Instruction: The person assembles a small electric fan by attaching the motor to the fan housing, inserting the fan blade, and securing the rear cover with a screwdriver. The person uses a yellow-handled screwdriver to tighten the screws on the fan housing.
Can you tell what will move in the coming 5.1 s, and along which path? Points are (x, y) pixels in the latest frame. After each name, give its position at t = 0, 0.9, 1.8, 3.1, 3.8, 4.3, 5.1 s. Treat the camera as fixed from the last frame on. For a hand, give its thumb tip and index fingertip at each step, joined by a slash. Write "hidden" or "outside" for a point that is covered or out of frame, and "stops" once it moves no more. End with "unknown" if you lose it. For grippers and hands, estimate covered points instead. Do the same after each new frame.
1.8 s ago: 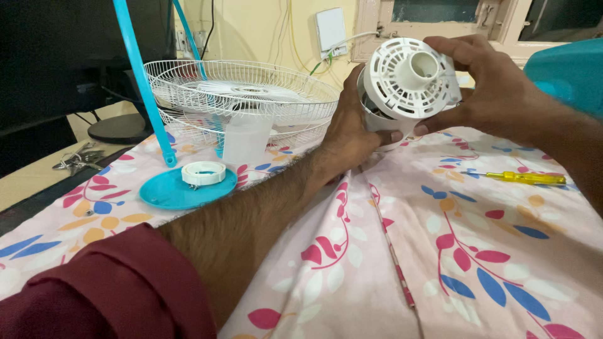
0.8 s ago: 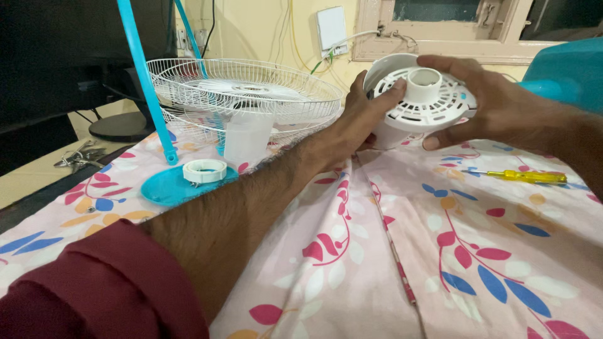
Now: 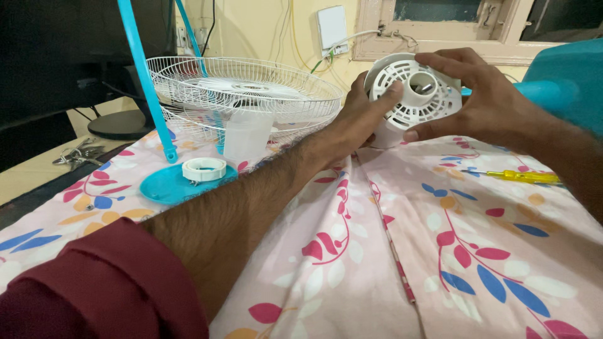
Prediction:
teal fan body with white motor housing: (539, 94) (547, 92) (553, 93) (564, 93) (557, 89) (557, 95) (545, 99)
left hand: (401, 83)/(377, 76) (417, 97)/(394, 73) (405, 87)/(389, 67) (389, 87)/(373, 80) (385, 90)/(369, 82) (385, 91)/(369, 86) (391, 94)/(370, 87)
right hand: (414, 144)/(422, 65) (413, 136)/(418, 46) (413, 139)/(416, 48) (458, 81)/(448, 85) (450, 88)/(447, 101) (446, 76)/(439, 76) (440, 69)/(429, 70)

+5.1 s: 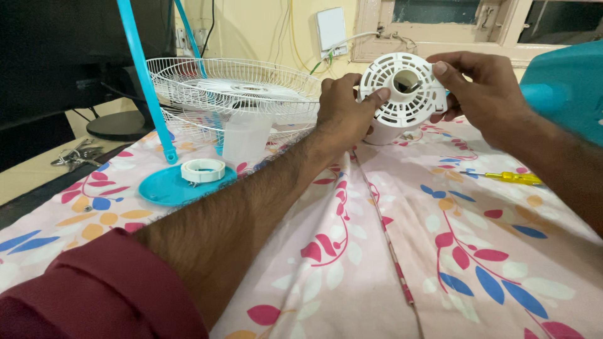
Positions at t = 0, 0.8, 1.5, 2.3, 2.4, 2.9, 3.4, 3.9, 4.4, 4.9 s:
white slotted round motor cover: (402, 89) (403, 91) (405, 96) (405, 97) (404, 96) (404, 95) (403, 96) (404, 93) (397, 102) (395, 118)
teal fan body with white motor housing: (539, 98) (538, 97) (544, 94) (551, 96) (550, 94) (542, 91) (546, 93) (543, 93) (536, 91) (532, 89)
left hand: (387, 93)/(366, 85) (400, 140)/(378, 73) (401, 146)/(381, 63) (401, 144)/(381, 59) (404, 143)/(380, 57) (404, 143)/(379, 55) (402, 143)/(381, 57) (404, 143)/(378, 55) (400, 151)/(362, 71) (397, 147)/(369, 114)
right hand: (435, 67)/(425, 69) (439, 70)/(429, 70) (430, 87)/(427, 75) (428, 90)/(441, 81) (430, 87)/(440, 72) (425, 84)/(421, 74) (430, 83)/(431, 72) (426, 80)/(426, 72) (423, 85)/(419, 88) (430, 97)/(425, 95)

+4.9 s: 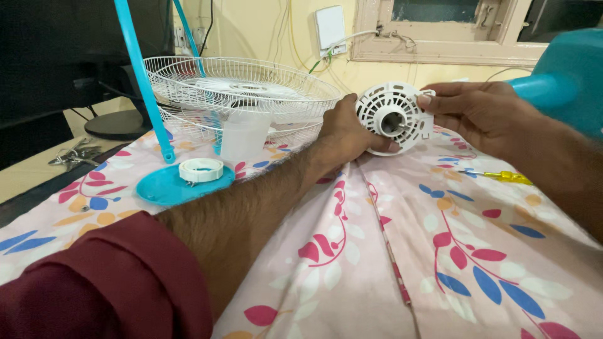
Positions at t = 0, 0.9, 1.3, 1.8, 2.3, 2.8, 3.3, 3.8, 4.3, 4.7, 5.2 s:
white slotted round motor cover: (394, 119) (396, 117) (394, 121) (393, 121) (394, 121) (401, 114) (411, 113) (405, 98) (402, 99) (401, 97) (404, 102)
teal fan body with white motor housing: (529, 90) (533, 94) (532, 92) (517, 113) (499, 103) (502, 99) (509, 102) (506, 102) (499, 104) stops
left hand: (395, 147)/(368, 114) (394, 147)/(364, 101) (394, 145)/(369, 99) (390, 144)/(374, 103) (389, 143)/(364, 94) (387, 137)/(358, 109) (390, 128)/(366, 116) (384, 103)/(381, 131) (381, 105)/(377, 135) (377, 102)/(376, 130) (364, 93)/(366, 113)
right hand: (429, 98)/(423, 96) (429, 100)/(427, 92) (428, 101)/(423, 95) (418, 126)/(419, 79) (423, 128)/(406, 115) (436, 119)/(415, 109) (449, 115)/(423, 102) (455, 89)/(418, 135) (438, 91)/(394, 94) (437, 91)/(394, 97) (439, 93)/(397, 92)

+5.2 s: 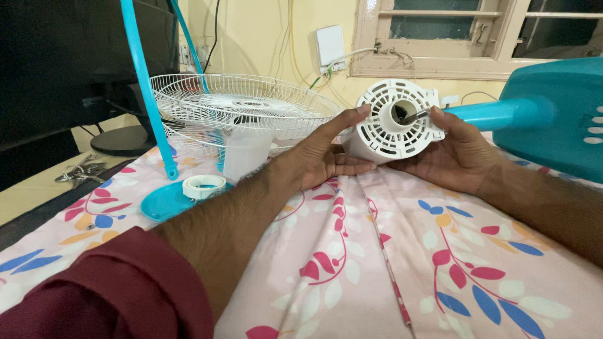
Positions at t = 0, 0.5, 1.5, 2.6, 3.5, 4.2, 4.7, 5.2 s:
white slotted round motor cover: (399, 117) (398, 118) (388, 135) (385, 138) stops
teal fan body with white motor housing: (494, 116) (493, 115) (489, 115) (492, 113) (477, 116) (456, 118) (440, 117) (483, 115)
yellow-handled screwdriver: hidden hidden hidden (515, 189) (505, 69) (476, 91) (478, 104) (459, 66)
left hand: (360, 110)/(363, 127) (361, 108)/(364, 136) (367, 106)/(375, 135) (368, 112)/(371, 132) (368, 111)/(372, 135) stops
right hand: (433, 110)/(393, 107) (431, 113)/(392, 109) (427, 150)/(405, 141) (479, 179)/(480, 178) (487, 73)/(497, 60) (460, 105)/(464, 92) (455, 116)/(451, 110) (452, 66)/(450, 62)

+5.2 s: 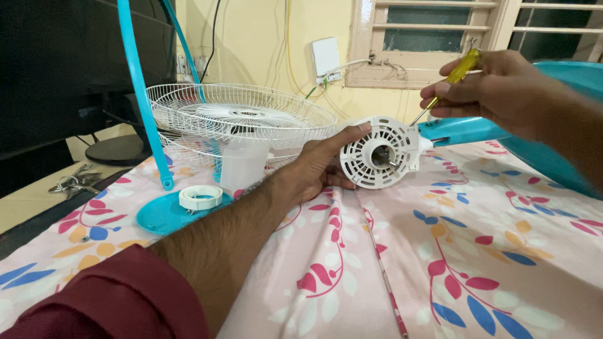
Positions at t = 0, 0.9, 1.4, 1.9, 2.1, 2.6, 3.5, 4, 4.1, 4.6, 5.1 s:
teal fan body with white motor housing: (473, 129) (464, 132) (448, 137) (446, 134) (435, 138) (476, 127) (440, 135) (429, 133) (429, 133) (427, 132) (461, 130)
yellow-handled screwdriver: (449, 83) (472, 98) (463, 112) (443, 96) (457, 126) (437, 77) (469, 119) (462, 134) (460, 131) (461, 132) (445, 79)
right hand: (443, 82)/(441, 77) (453, 106)/(457, 93) (447, 122)/(446, 113) (431, 115)/(428, 104) (445, 135)/(434, 131) (423, 90)/(429, 69) (458, 128)/(454, 131) (446, 140)/(439, 130) (442, 138)/(435, 127) (440, 140)/(436, 131) (436, 102)/(443, 75)

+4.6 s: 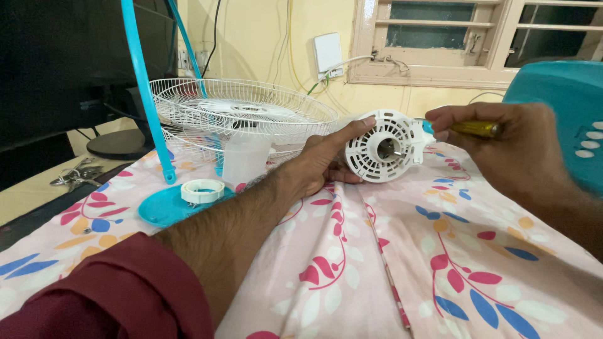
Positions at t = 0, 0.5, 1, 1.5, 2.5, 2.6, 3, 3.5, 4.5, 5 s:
teal fan body with white motor housing: (430, 127) (464, 125) (475, 122) (478, 124) (453, 122) (486, 114) (481, 121) (491, 113) (493, 108) (498, 102)
yellow-handled screwdriver: (464, 127) (449, 74) (421, 71) (429, 78) (475, 114) (470, 138) (437, 141) (431, 137) (435, 138) (452, 126)
left hand: (368, 124)/(369, 147) (368, 124)/(370, 147) (368, 127)/(368, 149) (371, 129)/(368, 153) (369, 125)/(370, 150) (366, 120)/(369, 147) (360, 114)/(363, 144) (358, 111)/(365, 138) (367, 131)/(360, 145) (370, 169)/(367, 145)
right hand: (443, 135)/(439, 126) (439, 97)/(447, 70) (418, 91)/(416, 79) (426, 95)/(420, 84) (475, 112)/(467, 119) (451, 133)/(447, 135) (418, 151)/(420, 155) (413, 146)/(414, 157) (414, 148)/(421, 151) (409, 141)/(429, 154)

